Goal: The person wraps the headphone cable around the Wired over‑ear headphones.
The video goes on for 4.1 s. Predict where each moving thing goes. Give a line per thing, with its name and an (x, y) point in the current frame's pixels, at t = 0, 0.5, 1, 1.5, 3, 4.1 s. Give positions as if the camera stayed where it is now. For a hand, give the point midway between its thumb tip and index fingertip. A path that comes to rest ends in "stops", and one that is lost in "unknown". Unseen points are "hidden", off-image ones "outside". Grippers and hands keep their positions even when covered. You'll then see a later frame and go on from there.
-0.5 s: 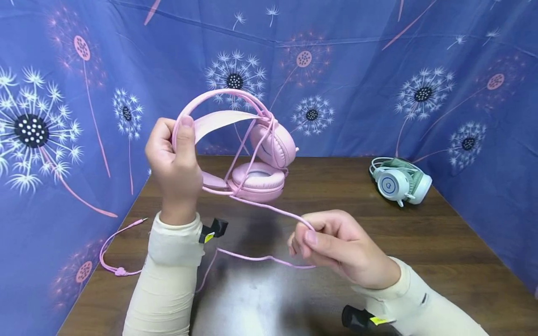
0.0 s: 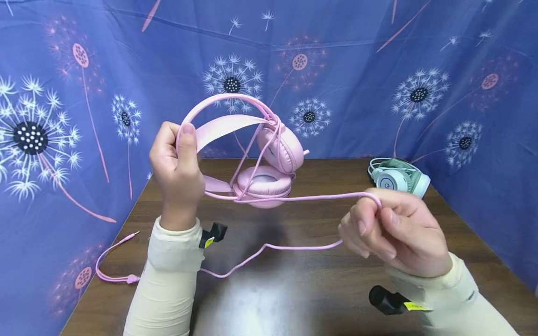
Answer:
pink wired headphones: (246, 156) (247, 168) (266, 201) (274, 207) (258, 160) (250, 163)
left hand: (192, 137) (213, 146) (225, 158) (229, 163) (173, 152) (208, 140)
right hand: (382, 222) (517, 132) (446, 94) (421, 104) (233, 214) (287, 249)

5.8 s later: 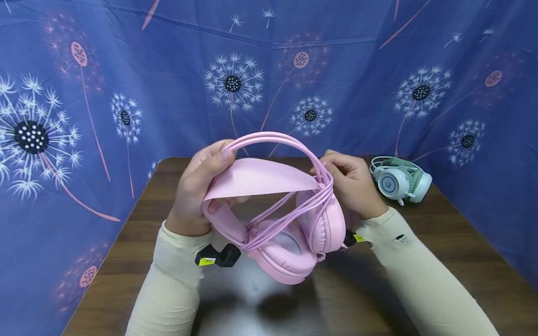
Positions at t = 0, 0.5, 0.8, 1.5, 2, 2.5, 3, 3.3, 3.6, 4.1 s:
pink wired headphones: (280, 207) (275, 202) (277, 184) (250, 152) (262, 167) (284, 204) (276, 198) (280, 210) (292, 214) (345, 182)
left hand: (235, 162) (210, 147) (203, 139) (176, 144) (218, 144) (244, 161) (241, 157) (252, 163) (270, 164) (266, 196)

